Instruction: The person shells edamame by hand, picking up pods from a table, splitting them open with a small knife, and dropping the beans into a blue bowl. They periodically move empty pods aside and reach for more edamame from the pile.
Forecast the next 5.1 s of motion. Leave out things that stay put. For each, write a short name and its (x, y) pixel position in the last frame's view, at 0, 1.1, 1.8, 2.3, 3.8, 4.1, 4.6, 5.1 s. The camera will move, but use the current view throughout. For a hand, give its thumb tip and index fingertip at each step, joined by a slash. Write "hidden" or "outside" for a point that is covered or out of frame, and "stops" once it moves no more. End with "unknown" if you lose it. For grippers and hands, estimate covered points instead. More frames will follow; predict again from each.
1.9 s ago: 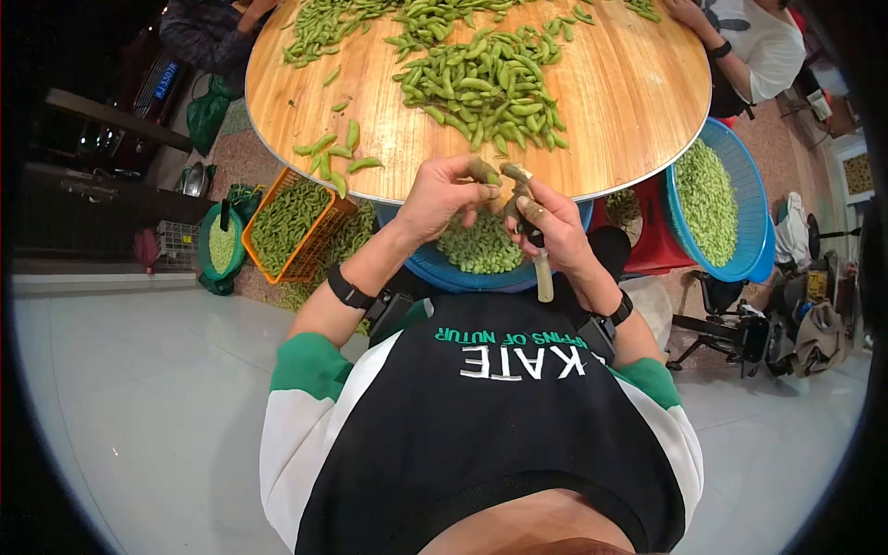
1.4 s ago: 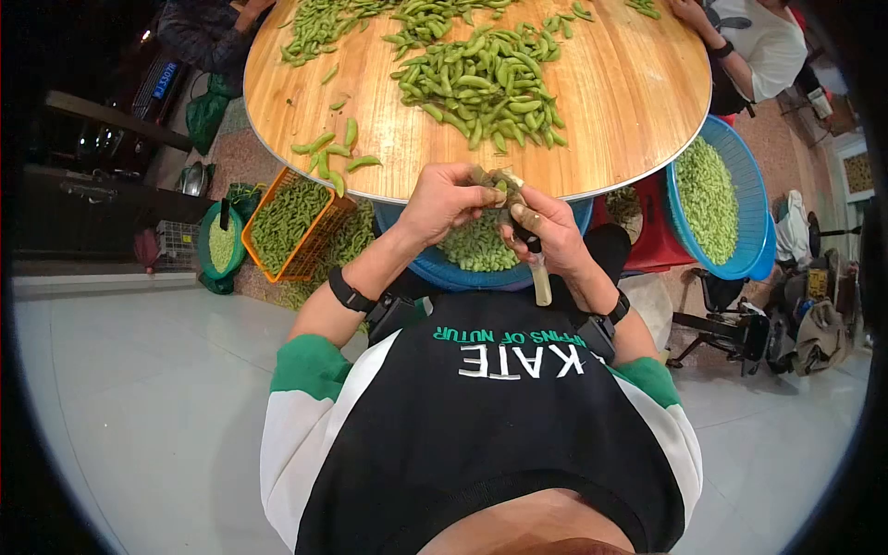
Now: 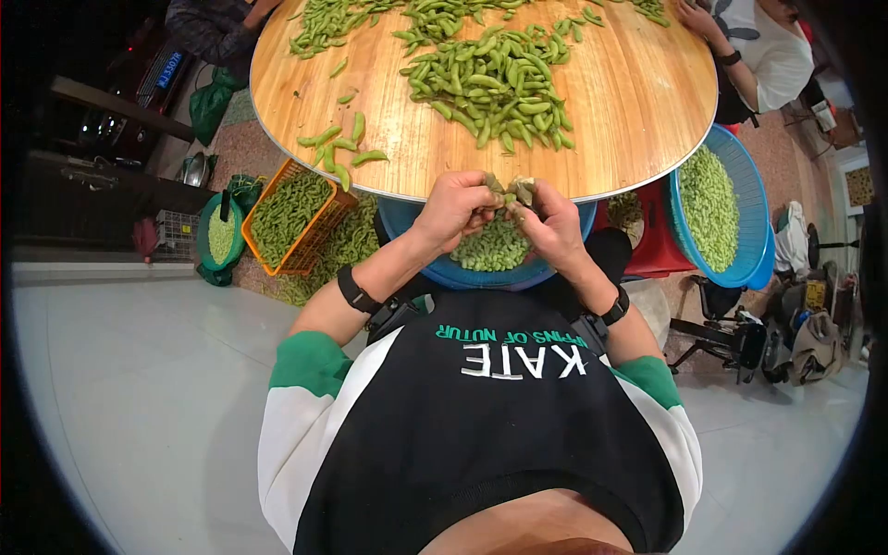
small knife with cream handle: (526, 197) (527, 229) (539, 247) (537, 247) (545, 199) (550, 198) (561, 233) (516, 222)
green edamame pod: (506, 198) hidden (379, 176) stops
green edamame pod: hidden hidden (509, 161) (518, 158) (530, 186) (521, 188) (518, 200) (452, 158)
left hand: (496, 197)/(499, 200) (418, 169)/(413, 165) (497, 164)/(497, 161) (503, 168)/(501, 163) (510, 205)/(513, 200) (504, 195)/(504, 193) (496, 202)/(497, 188) (401, 131)/(408, 121)
right hand: (514, 208)/(514, 190) (507, 236)/(511, 222) (526, 178)/(509, 173) (530, 181)/(514, 173) (532, 199)/(545, 177) (532, 194)/(540, 182) (546, 192)/(543, 187) (492, 227)/(494, 208)

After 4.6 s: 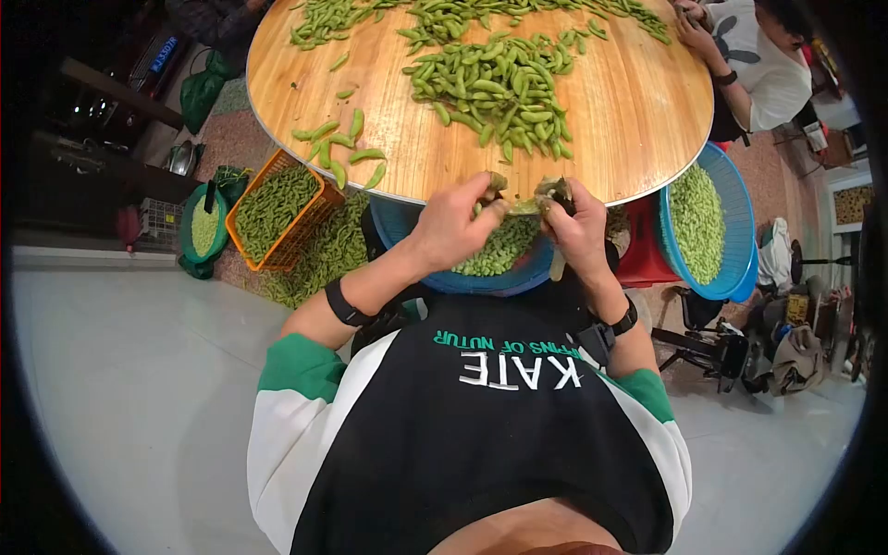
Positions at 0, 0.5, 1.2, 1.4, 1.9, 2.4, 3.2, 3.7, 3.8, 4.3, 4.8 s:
small knife with cream handle: (559, 243) (515, 230) (529, 256) (534, 261) (538, 270) (540, 272) (539, 212) (521, 240) (517, 245) (553, 254) (546, 260)
green edamame pod: (520, 208) (456, 162) (372, 111) stops
green edamame pod: hidden hidden (511, 167) (517, 172) (522, 177) (519, 183) (514, 188) (446, 225) hidden hidden hidden
left hand: (497, 208)/(499, 195) (405, 130)/(413, 121) (491, 169)/(497, 172) (499, 174)/(505, 181) (501, 181)/(498, 192) (512, 199)/(507, 187) (495, 201)/(495, 204) (419, 222)/(424, 216) (429, 200)/(442, 189) (497, 121)/(509, 113) (524, 182)/(531, 177)
right hand: (547, 201)/(543, 196) (491, 233)/(495, 214) (524, 188)/(505, 178) (533, 194)/(511, 178) (538, 197)/(518, 179) (539, 192)/(520, 173) (523, 198)/(531, 172) (502, 243)/(506, 226) (498, 247)/(504, 230) (547, 207)/(535, 180) (544, 195)/(529, 186)

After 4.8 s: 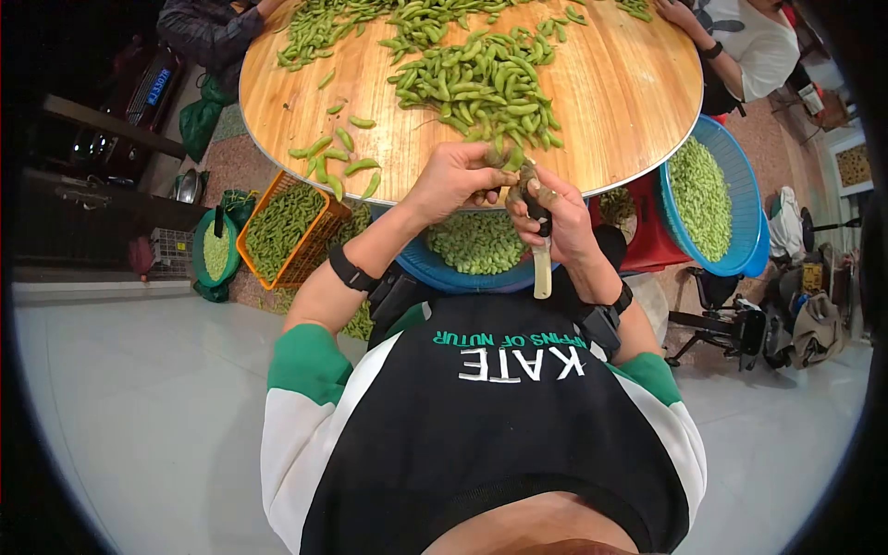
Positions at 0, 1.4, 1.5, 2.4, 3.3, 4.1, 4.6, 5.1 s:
small knife with cream handle: (541, 250) (538, 257) (545, 256) (512, 234) (572, 202) stops
green edamame pod: (512, 161) (510, 176) (515, 182) hidden hidden hidden hidden hidden
left hand: (510, 174)/(517, 168) (504, 181)/(508, 194) (505, 189)/(505, 197) (395, 252)/(401, 246) (427, 228)/(434, 220) (427, 232)/(432, 221) (447, 239)/(450, 231) (335, 251)/(322, 247)
right hand: (532, 185)/(516, 178) (522, 202)/(513, 193) (520, 197)/(524, 174) (495, 241)/(496, 222) (554, 172)/(551, 164) stops

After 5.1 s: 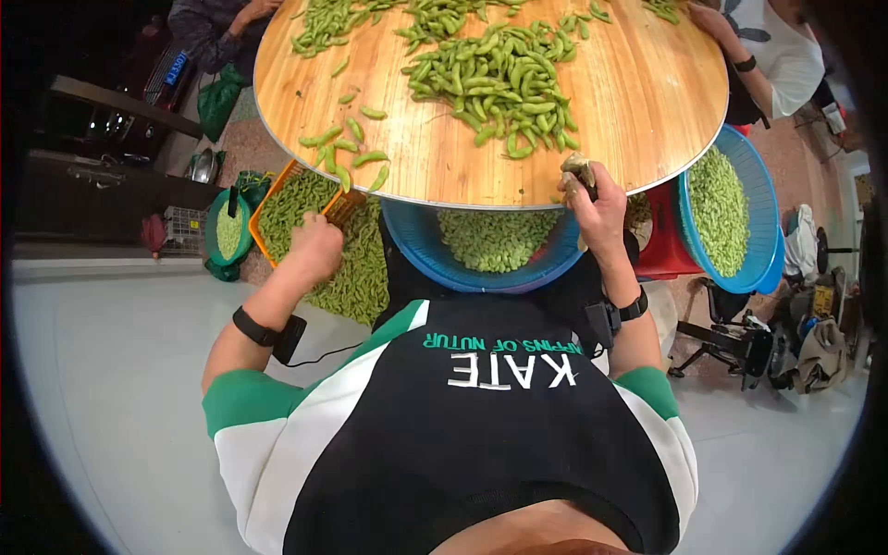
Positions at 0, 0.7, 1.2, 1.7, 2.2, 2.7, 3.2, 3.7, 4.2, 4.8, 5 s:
small knife with cream handle: (586, 211) (593, 209) (538, 235) (533, 244) (525, 250) (537, 264) (547, 252) (525, 205) (524, 237) (549, 232) (551, 250)
green edamame pod: hidden hidden (508, 136) (501, 148) (497, 154) (495, 170) (517, 160) (512, 194) (477, 207) (388, 183) (361, 177)
left hand: (341, 241)/(329, 237) (466, 89)/(469, 78) (495, 144)/(499, 146) (491, 159)/(498, 151) (485, 155)/(496, 151) (483, 183)/(476, 171) (508, 176)/(504, 182) (496, 215)/(493, 213) (462, 221)/(457, 223) (402, 163)/(407, 148) (482, 142)/(481, 134)
right hand: (572, 178)/(568, 169) (592, 146)/(577, 136) (531, 158)/(511, 152) (519, 172)/(503, 175) (519, 171)/(499, 178) (515, 181)/(509, 184) (522, 179)/(516, 176) (517, 208)/(527, 176) (506, 225)/(502, 203) (526, 217)/(519, 199) (536, 203)/(525, 183)

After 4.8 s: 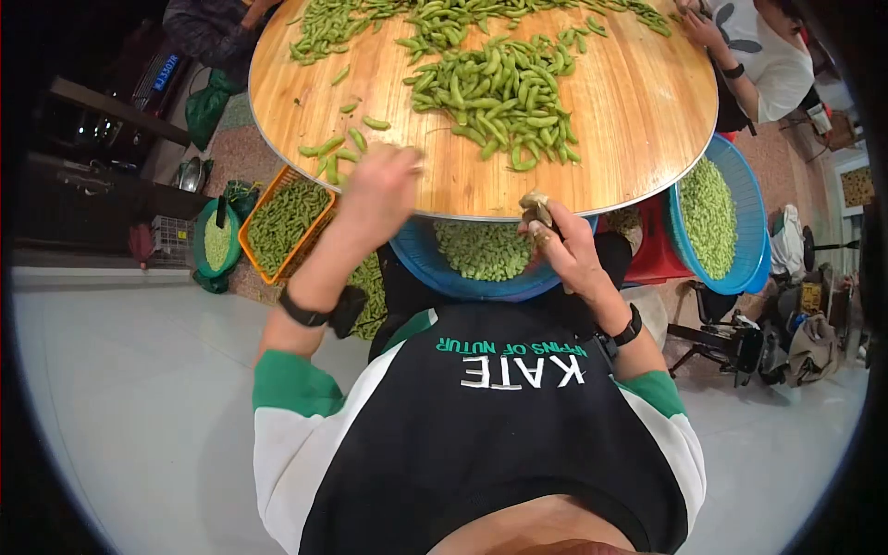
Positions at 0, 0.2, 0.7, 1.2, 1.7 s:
small knife with cream handle: (556, 243) (557, 260) (536, 262) (539, 266) (550, 277)
green edamame pod: (399, 195) (371, 188) stops
left hand: (411, 174)/(417, 160) (489, 154)/(487, 146) (501, 181)/(504, 190) (505, 193)/(506, 198) (501, 196)/(522, 194)
right hand: (535, 228)/(527, 211) (543, 215)/(531, 195) (526, 198)/(506, 182) (532, 206)/(511, 180) (541, 209)/(517, 201)

